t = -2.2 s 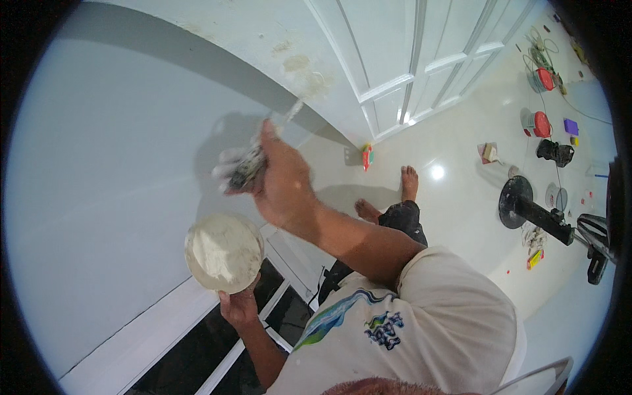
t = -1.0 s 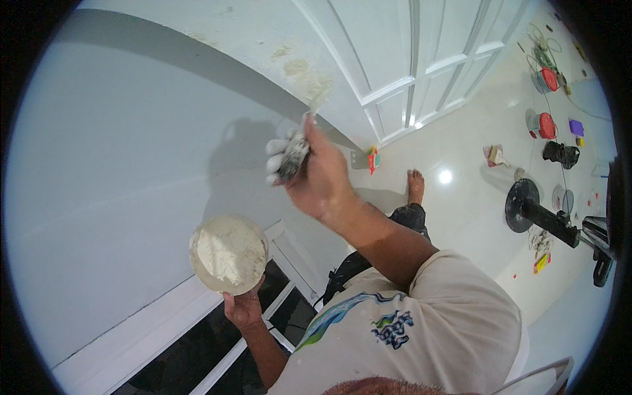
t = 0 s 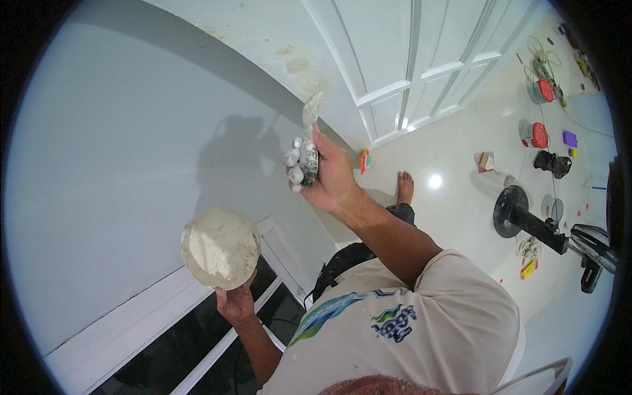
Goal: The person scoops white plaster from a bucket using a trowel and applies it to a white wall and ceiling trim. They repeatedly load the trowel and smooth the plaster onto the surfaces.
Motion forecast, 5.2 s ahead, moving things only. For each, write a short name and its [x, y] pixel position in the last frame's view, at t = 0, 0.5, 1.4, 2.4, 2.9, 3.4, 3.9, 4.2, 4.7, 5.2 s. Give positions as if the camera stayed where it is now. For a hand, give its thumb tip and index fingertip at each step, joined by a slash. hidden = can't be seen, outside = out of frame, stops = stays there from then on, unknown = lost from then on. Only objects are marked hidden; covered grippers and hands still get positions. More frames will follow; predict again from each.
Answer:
small round plaster bucket: [220, 249] [222, 251] [222, 249] [220, 249] [219, 249] [223, 247] [223, 240] [218, 233] [224, 224] [243, 211]
plaster-covered putty knife (trowel): [310, 131] [311, 136] [304, 123] [306, 106] [316, 111] [326, 110] [329, 127] [301, 95] [347, 103] [339, 82]
right hand: [314, 127]/[300, 144] [312, 129]/[297, 142] [311, 114]/[292, 133] [319, 87]/[295, 96] [313, 131]/[327, 128] [323, 131]/[339, 127] [335, 118]/[323, 133] [311, 74]/[285, 95] [362, 111]/[347, 141] [333, 112]/[359, 105]

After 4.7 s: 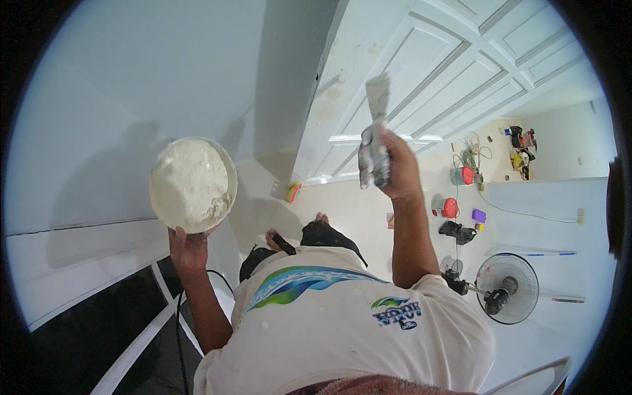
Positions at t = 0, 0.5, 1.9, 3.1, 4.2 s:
small round plaster bucket: [194, 185] [219, 179] [245, 206] [308, 195] [373, 216]
plaster-covered putty knife (trowel): [378, 120] [341, 114] [345, 118] [395, 180] [416, 243]
left hand: [179, 228]/[176, 200] [197, 219]/[196, 192] [232, 244]/[226, 224] [284, 226]/[281, 198] [348, 201]/[359, 194]
right hand: [385, 127]/[365, 140] [329, 130]/[345, 133] [358, 122]/[364, 117] [401, 195]/[403, 195] [401, 238]/[400, 241]

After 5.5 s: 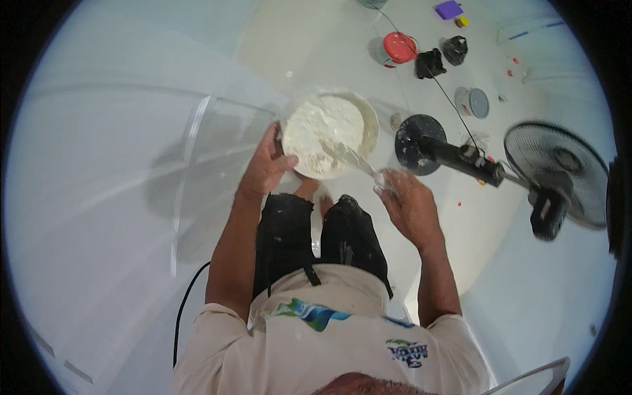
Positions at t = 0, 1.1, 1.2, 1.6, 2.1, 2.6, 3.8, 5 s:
small round plaster bucket: [331, 134] [333, 73] [333, 73] [333, 79] [345, 125] [342, 128] [313, 139] [326, 140]
plaster-covered putty knife (trowel): [363, 166] [348, 94] [346, 93] [347, 105] [300, 101] [289, 103] [289, 94] [290, 111]
left hand: [297, 157]/[291, 120] [317, 86]/[309, 74] [317, 85]/[310, 75] [318, 91]/[312, 81] [316, 139]/[313, 137] [313, 141]/[309, 140] [313, 137]/[311, 135] [305, 147]/[304, 142]
right hand: [380, 190]/[385, 175] [361, 99]/[362, 94] [361, 98]/[360, 92] [357, 106]/[357, 109] [308, 107]/[307, 103] [301, 111]/[298, 102] [304, 99]/[301, 91] [297, 119]/[298, 112]

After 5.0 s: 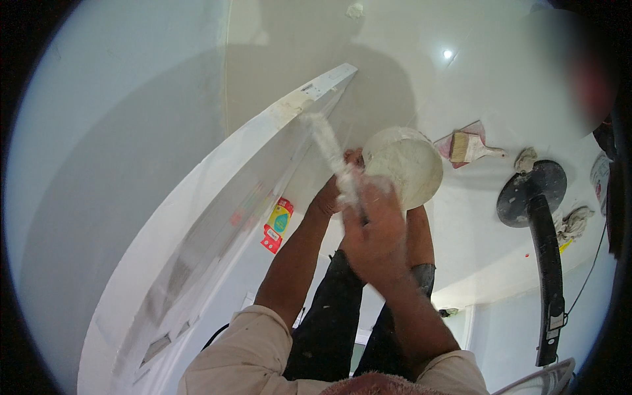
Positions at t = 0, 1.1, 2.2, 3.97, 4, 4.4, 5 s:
small round plaster bucket: [403, 168] [416, 175] [392, 193] [399, 158] [399, 158] [397, 166] [426, 158]
plaster-covered putty knife (trowel): [338, 166] [336, 75] [363, 102] [336, 134] [333, 135] [316, 134] [353, 110]
left hand: [363, 180]/[366, 151] [383, 206]/[378, 152] [376, 198]/[375, 153] [370, 171]/[366, 146] [373, 173]/[366, 147] [369, 185]/[366, 148] [378, 179]/[378, 142]
right hand: [346, 205]/[355, 175] [347, 36]/[351, 33] [380, 129]/[379, 107] [334, 158]/[341, 145] [326, 155]/[334, 143] [300, 168]/[314, 152] [371, 138]/[377, 114]

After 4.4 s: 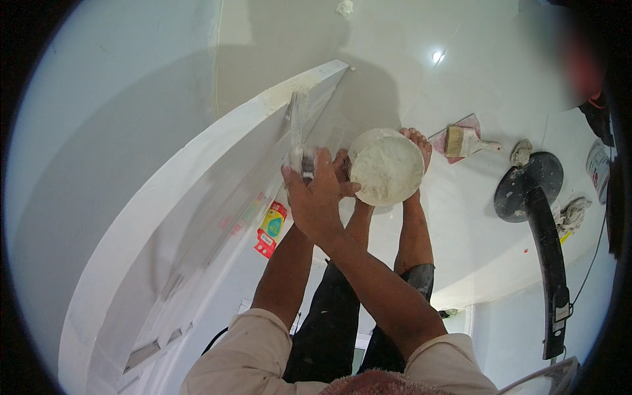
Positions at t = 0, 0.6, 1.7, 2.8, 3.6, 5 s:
small round plaster bucket: [386, 167] [416, 157] [422, 150] [418, 108] [434, 100] [426, 105]
plaster-covered putty knife (trowel): [299, 137] [336, 110] [325, 102] [429, 162] [434, 157] [433, 179]
left hand: [359, 187]/[355, 150] [367, 181]/[366, 143] [370, 175]/[368, 144] [371, 133]/[374, 91] [383, 136]/[384, 82] [378, 133]/[379, 88]
right hand: [285, 173]/[299, 156] [356, 137]/[361, 112] [357, 131]/[359, 103] [441, 188]/[442, 174] [448, 182]/[446, 166] [452, 198]/[449, 183]

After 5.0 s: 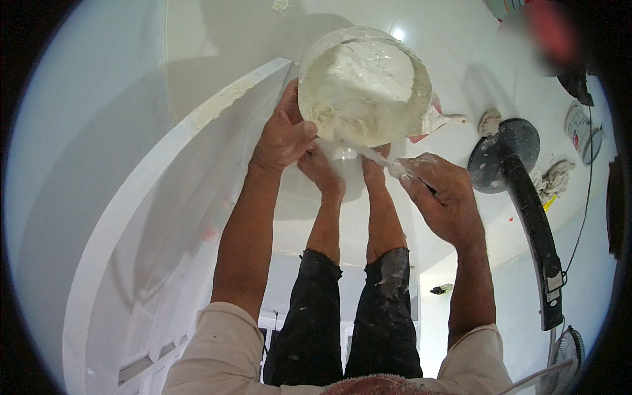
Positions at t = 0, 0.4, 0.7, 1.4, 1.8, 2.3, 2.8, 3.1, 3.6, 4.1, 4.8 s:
small round plaster bucket: [365, 87] [361, 87] [366, 83] [353, 87] [333, 137] [327, 135] [345, 107] [351, 115] [342, 135] [339, 148] [335, 162]
plaster-covered putty knife (trowel): [383, 162] [388, 149] [378, 157] [365, 150] [292, 95] [283, 102] [253, 107] [240, 111] [285, 127] [241, 135] [282, 98]
left hand: [315, 125]/[318, 78] [318, 128]/[312, 75] [325, 123]/[315, 72] [318, 120]/[310, 84] [313, 148]/[310, 119] [307, 148]/[307, 120] [311, 148]/[311, 120] [310, 153]/[310, 128] [310, 160]/[306, 138] [312, 168]/[312, 142] [316, 170]/[317, 145]
right hand: [406, 178]/[402, 163] [413, 180]/[411, 163] [403, 184]/[401, 165] [394, 175]/[382, 165] [323, 113]/[311, 94] [316, 116]/[302, 97] [292, 142]/[282, 106] [274, 146]/[267, 114] [289, 163]/[288, 149] [237, 167]/[247, 134] [298, 112]/[298, 96]

